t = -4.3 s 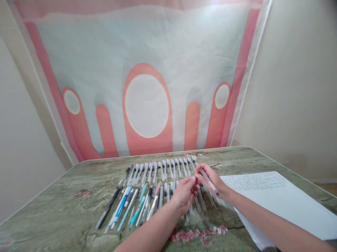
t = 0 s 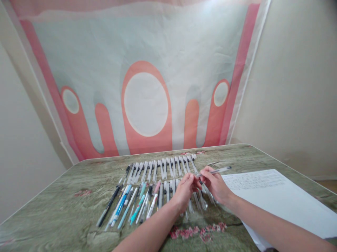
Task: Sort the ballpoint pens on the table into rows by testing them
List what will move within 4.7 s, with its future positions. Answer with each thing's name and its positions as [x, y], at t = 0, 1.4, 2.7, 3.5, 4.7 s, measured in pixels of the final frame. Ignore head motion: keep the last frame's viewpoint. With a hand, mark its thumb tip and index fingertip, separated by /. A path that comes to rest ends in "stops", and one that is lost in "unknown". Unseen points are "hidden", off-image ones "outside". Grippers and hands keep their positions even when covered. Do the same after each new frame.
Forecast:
clear ballpoint pen with dark end: [216, 172] [199, 155] [209, 200] [205, 193] [192, 178]
left hand: [192, 174]/[196, 181] [188, 172]/[192, 177] [185, 171]/[182, 170] [189, 173]/[186, 172] [191, 174]/[180, 166]
right hand: [202, 172]/[205, 177] [196, 158]/[195, 153] [198, 194]/[193, 188] [198, 187]/[194, 186] [201, 186]/[196, 184]

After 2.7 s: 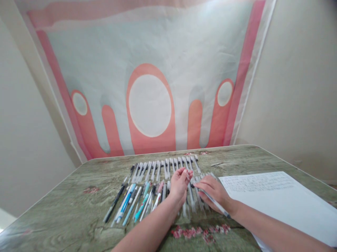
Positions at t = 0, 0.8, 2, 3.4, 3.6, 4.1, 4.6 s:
clear ballpoint pen with dark end: [212, 200] [207, 193] [194, 178] [195, 177] [195, 177] [195, 176] [192, 173]
left hand: [187, 171]/[185, 170] [192, 173]/[189, 172] [194, 174]/[183, 166] [192, 173]/[184, 167] [192, 173]/[184, 167] [190, 172]/[183, 166] [186, 170]/[179, 165]
right hand: [201, 194]/[196, 188] [201, 187]/[197, 186] [204, 187]/[199, 184] [204, 188]/[200, 186] [205, 189]/[200, 186] [202, 187]/[197, 184] [205, 178]/[202, 177]

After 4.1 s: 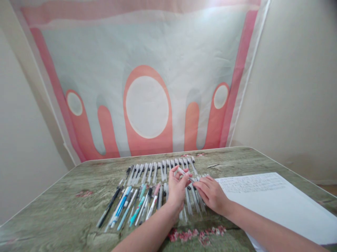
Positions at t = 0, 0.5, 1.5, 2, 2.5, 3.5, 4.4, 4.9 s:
clear ballpoint pen with dark end: [191, 178] [189, 176] [246, 159] [247, 159] [246, 160] stops
left hand: [187, 174]/[179, 168] [183, 172]/[176, 167] [188, 177]/[183, 173] [188, 178]/[184, 173] [187, 178]/[183, 173] [188, 180]/[185, 174] stops
right hand: [198, 189]/[194, 186] [201, 180]/[199, 179] [251, 164]/[253, 166] [250, 164]/[252, 165] unknown

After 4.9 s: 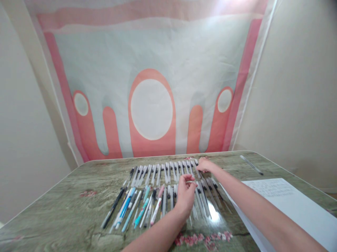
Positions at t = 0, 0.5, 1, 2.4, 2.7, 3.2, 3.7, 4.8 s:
clear ballpoint pen with black clip: [190, 183] [189, 176] [187, 181] [176, 171] [176, 171] [170, 166] [164, 166] [183, 170]
thin black ink refill: hidden hidden hidden [178, 168] [180, 169] [190, 161] [193, 169] hidden
left hand: [194, 184]/[191, 177] [192, 176]/[192, 175] [187, 175]/[187, 178] [178, 167]/[179, 168] [179, 167]/[180, 168] [173, 165]/[169, 161] [166, 164]/[162, 159] [180, 168]/[178, 167]
right hand: [199, 170]/[201, 172] [195, 171]/[198, 175] [194, 169]/[197, 172] [189, 180]/[192, 180] [188, 179]/[190, 177] [196, 167]/[193, 167] [199, 172]/[195, 171] [203, 161]/[199, 160]

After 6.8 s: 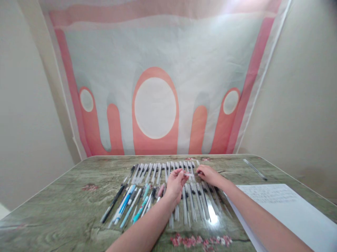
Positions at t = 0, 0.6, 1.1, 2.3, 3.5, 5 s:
clear ballpoint pen with black clip: [187, 174] [184, 172] [184, 172] [183, 172] [184, 172] [195, 171]
left hand: [183, 172]/[181, 171] [178, 170]/[176, 169] [179, 170]/[176, 170] [178, 169]/[175, 169] [178, 169]/[176, 169] [194, 174]/[193, 171]
right hand: [200, 175]/[197, 174] [191, 175]/[188, 171] [190, 174]/[188, 172] [190, 172]/[191, 178] [189, 173]/[190, 175] [193, 169]/[186, 167]

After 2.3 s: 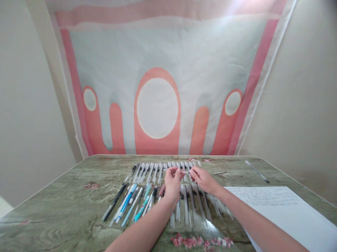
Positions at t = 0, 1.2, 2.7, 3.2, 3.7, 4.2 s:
clear ballpoint pen with black clip: [184, 172] [185, 172] [196, 171] [251, 184] [258, 195] [257, 195]
left hand: [180, 169]/[177, 169] [180, 169]/[178, 169] [195, 175]/[195, 171] outside/[255, 244] outside/[249, 238] outside/[249, 238]
right hand: [191, 172]/[192, 178] [191, 173]/[191, 175] [195, 169]/[187, 167] [238, 184]/[237, 188] [245, 196]/[247, 201] [245, 197]/[247, 202]

